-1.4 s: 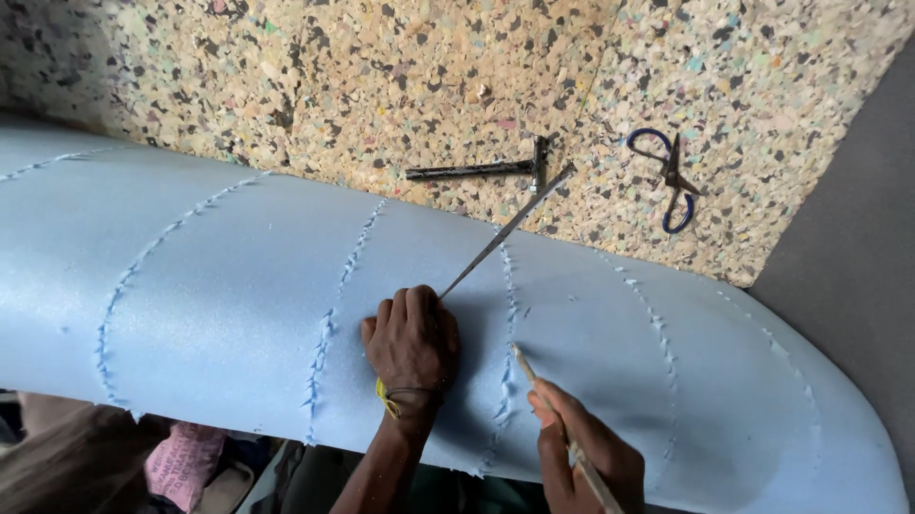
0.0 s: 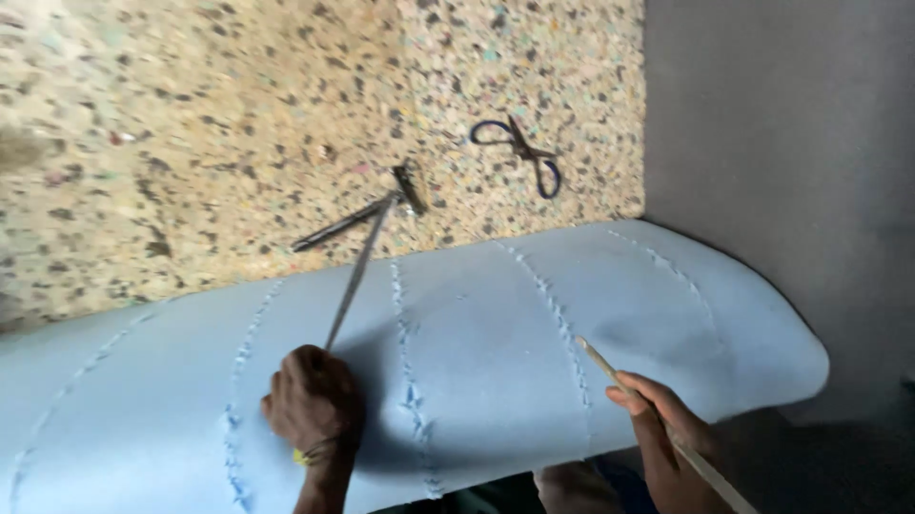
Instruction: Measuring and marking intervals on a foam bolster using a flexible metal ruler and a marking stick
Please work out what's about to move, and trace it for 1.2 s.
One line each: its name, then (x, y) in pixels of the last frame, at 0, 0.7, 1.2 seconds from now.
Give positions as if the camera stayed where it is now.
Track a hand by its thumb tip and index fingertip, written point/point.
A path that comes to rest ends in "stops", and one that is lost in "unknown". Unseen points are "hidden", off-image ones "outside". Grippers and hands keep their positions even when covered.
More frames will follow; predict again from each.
flexible metal ruler: (357, 274) (291, 379) outside
wooden marking stick: (668, 431) (610, 455) hidden
left hand: (326, 362)/(321, 362) (265, 489)/(272, 495) outside
right hand: (635, 391)/(616, 372) (622, 467)/(606, 449) outside

